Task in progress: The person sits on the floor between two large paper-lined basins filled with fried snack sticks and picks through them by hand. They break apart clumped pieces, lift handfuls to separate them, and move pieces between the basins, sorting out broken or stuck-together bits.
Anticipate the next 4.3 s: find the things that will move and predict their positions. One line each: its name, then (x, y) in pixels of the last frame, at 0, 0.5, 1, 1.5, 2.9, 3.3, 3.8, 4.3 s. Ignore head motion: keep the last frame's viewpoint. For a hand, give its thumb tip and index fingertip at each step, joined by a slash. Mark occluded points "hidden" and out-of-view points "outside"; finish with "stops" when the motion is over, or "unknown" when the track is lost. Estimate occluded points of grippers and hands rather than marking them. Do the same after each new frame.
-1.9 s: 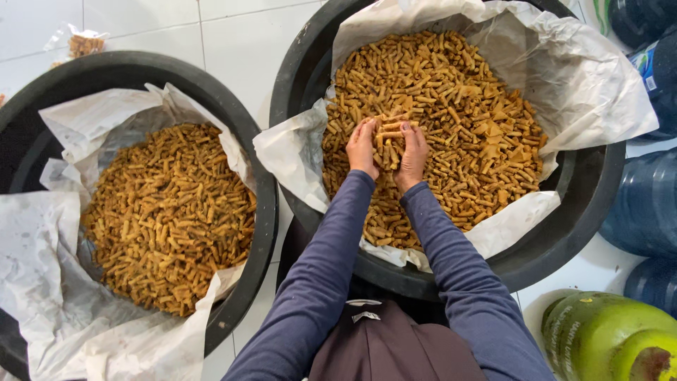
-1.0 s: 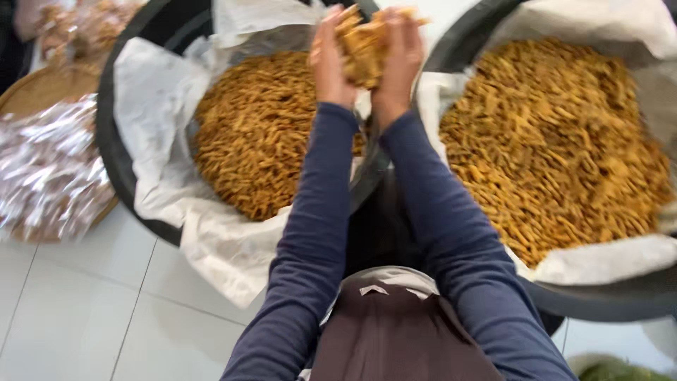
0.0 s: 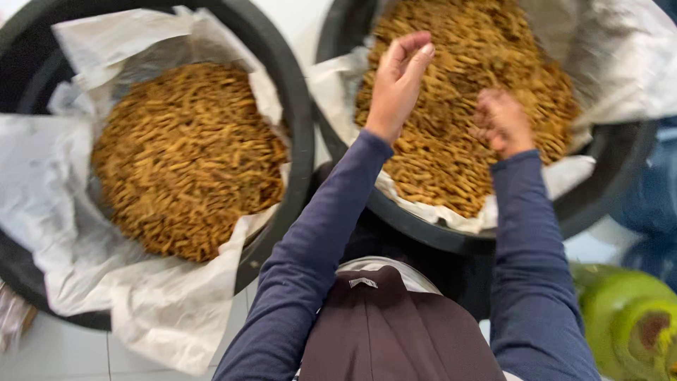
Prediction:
handful of fried snack sticks: hidden hidden hidden hidden hidden hidden (405, 143) (417, 128)
left hand: (426, 52)/(426, 39) (396, 131)/(379, 138) (395, 125)/(375, 132) (394, 125)/(376, 133) (397, 124)/(379, 132) (400, 120)/(385, 130) (407, 114)/(388, 124) (417, 102)/(393, 109)
right hand: (483, 96)/(478, 93) (448, 142)/(473, 143) (425, 127)/(431, 133) (428, 130)/(439, 140) (414, 138)/(434, 136) (416, 134)/(428, 134) (423, 120)/(422, 125) (436, 107)/(429, 111)

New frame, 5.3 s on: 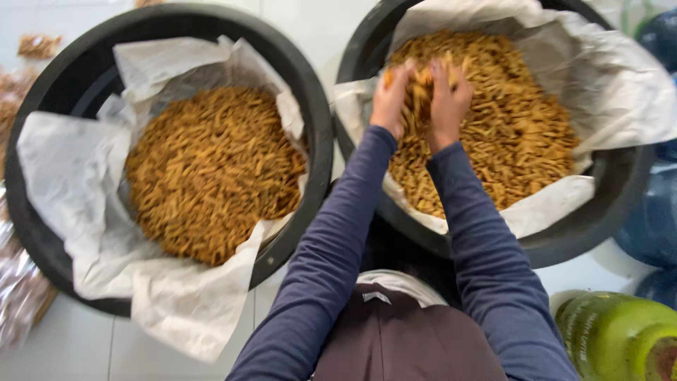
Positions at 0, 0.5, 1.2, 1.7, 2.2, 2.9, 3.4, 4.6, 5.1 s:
handful of fried snack sticks: (419, 93) (198, 157) hidden hidden hidden hidden hidden hidden hidden
left hand: (406, 69)/(407, 68) (165, 135)/(173, 128) (368, 81)/(360, 66) (372, 122)/(371, 131) (380, 129)/(363, 141) (389, 131)/(372, 139) (389, 133)/(373, 142) (393, 133)/(374, 142) (402, 128)/(392, 142)
right hand: (439, 67)/(434, 64) (186, 134)/(205, 119) (462, 72)/(455, 69) (467, 64)/(482, 59) (428, 105)/(437, 89) (470, 131)/(496, 124) (475, 129)/(472, 130) (441, 144)/(441, 151) (448, 140)/(444, 147)

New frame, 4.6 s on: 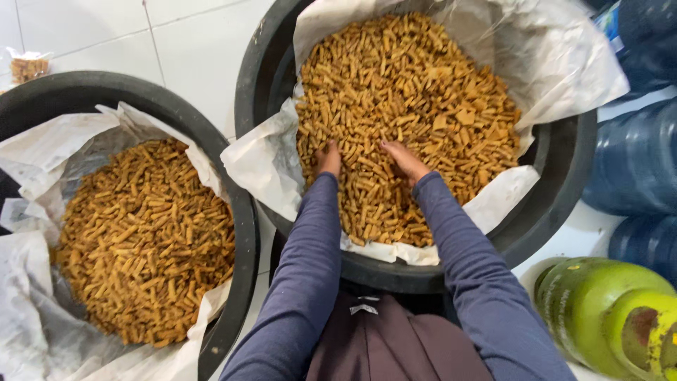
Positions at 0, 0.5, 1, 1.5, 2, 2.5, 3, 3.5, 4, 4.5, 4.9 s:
handful of fried snack sticks: hidden hidden (365, 161) (372, 135) (371, 122) (116, 154) hidden hidden hidden hidden hidden
left hand: (331, 139)/(317, 151) (338, 133)/(335, 146) (345, 135)/(343, 143) (351, 119)/(353, 119) (346, 99)/(348, 99) (58, 148)/(70, 138) (26, 226)/(49, 224) (332, 110)/(329, 99) (357, 178)/(338, 179) (353, 177)/(336, 178) (352, 170)/(329, 173)
right hand: (380, 143)/(385, 145) (385, 138)/(387, 141) (384, 139)/(382, 135) (394, 116)/(388, 110) (395, 95)/(388, 87) (105, 118)/(98, 112) (113, 191)/(104, 186) (418, 122)/(415, 131) (371, 190)/(398, 179) (402, 189)/(429, 180) (368, 168)/(387, 166)

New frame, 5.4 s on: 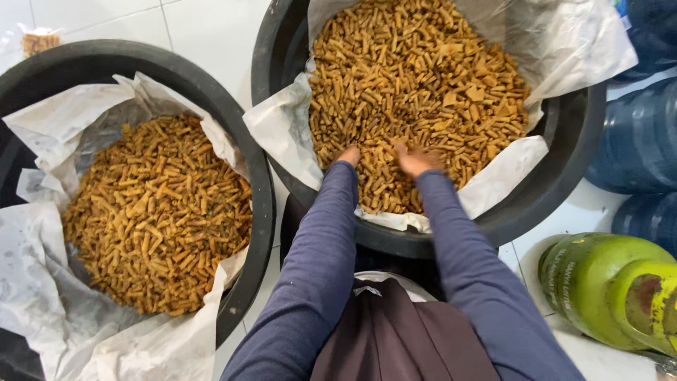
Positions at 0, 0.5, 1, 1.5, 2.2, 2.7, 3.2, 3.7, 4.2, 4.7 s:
handful of fried snack sticks: hidden hidden hidden hidden hidden (362, 146) (367, 124) (384, 113) (259, 69) (108, 217)
left hand: (352, 144)/(329, 152) (350, 141)/(337, 156) (345, 115)/(346, 122) (336, 123)/(321, 135) (338, 127)/(326, 134) (337, 123)/(321, 134) (342, 107)/(346, 112) (361, 90)/(368, 96) (210, 55)/(222, 44) (29, 199)/(46, 194)
right hand: (398, 143)/(416, 141) (375, 137)/(402, 135) (384, 111)/(389, 106) (384, 123)/(410, 116) (379, 120)/(395, 122) (373, 119)/(390, 116) (381, 109)/(377, 109) (398, 95)/(393, 93) (262, 37)/(257, 36) (73, 164)/(70, 141)

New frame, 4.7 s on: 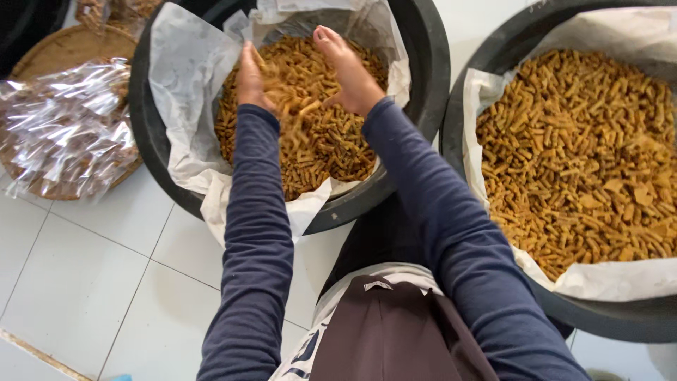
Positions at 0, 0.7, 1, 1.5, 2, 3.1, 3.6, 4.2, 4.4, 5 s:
handful of fried snack sticks: hidden hidden hidden hidden hidden hidden hidden (500, 181) (498, 179) (533, 169)
left hand: (247, 46)/(247, 50) (552, 106)/(555, 97) (474, 133)/(468, 130) (469, 123)/(473, 118) (473, 140)/(452, 142) (493, 151)/(464, 144) (491, 151)/(461, 145) (499, 145)/(473, 154) (508, 142)/(483, 147) (535, 142)/(524, 145)
right hand: (319, 41)/(316, 23) (644, 178)/(639, 177) (575, 117)/(584, 109) (489, 132)/(497, 118) (562, 164)/(563, 152) (518, 182)/(539, 191) (528, 177)/(520, 184) (547, 179)/(534, 182) (538, 172)/(533, 174) (562, 166)/(553, 163)

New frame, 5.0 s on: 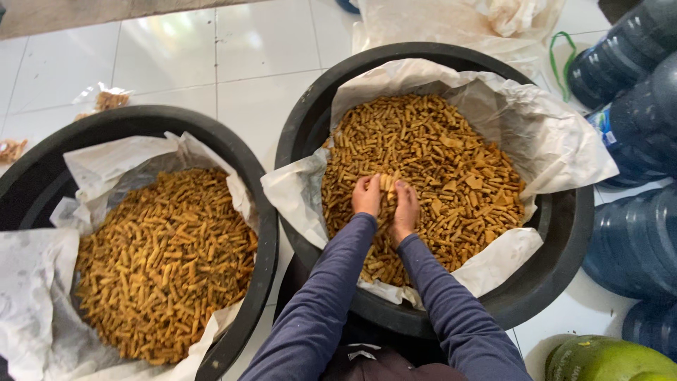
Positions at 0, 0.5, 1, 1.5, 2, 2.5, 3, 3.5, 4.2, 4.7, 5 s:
handful of fried snack sticks: (387, 194) (394, 190) (352, 156) (140, 255) hidden hidden hidden hidden hidden hidden hidden
left hand: (377, 173)/(374, 177) (379, 173)/(378, 175) (328, 135)/(334, 131) (97, 248)/(104, 237) (150, 213)/(144, 207) (349, 161)/(349, 156) (338, 184)/(325, 182) (348, 193)/(330, 193) (344, 196)/(317, 205) (340, 194)/(320, 201) (339, 191)/(319, 196)
right hand: (401, 184)/(396, 184) (405, 181)/(401, 180) (360, 144)/(361, 139) (115, 235)/(115, 232) (235, 225)/(226, 217) (441, 183)/(440, 185) (380, 182)/(396, 173) (409, 194)/(415, 194) (382, 203)/(401, 200) (364, 207)/(386, 201) (361, 204)/(377, 197)

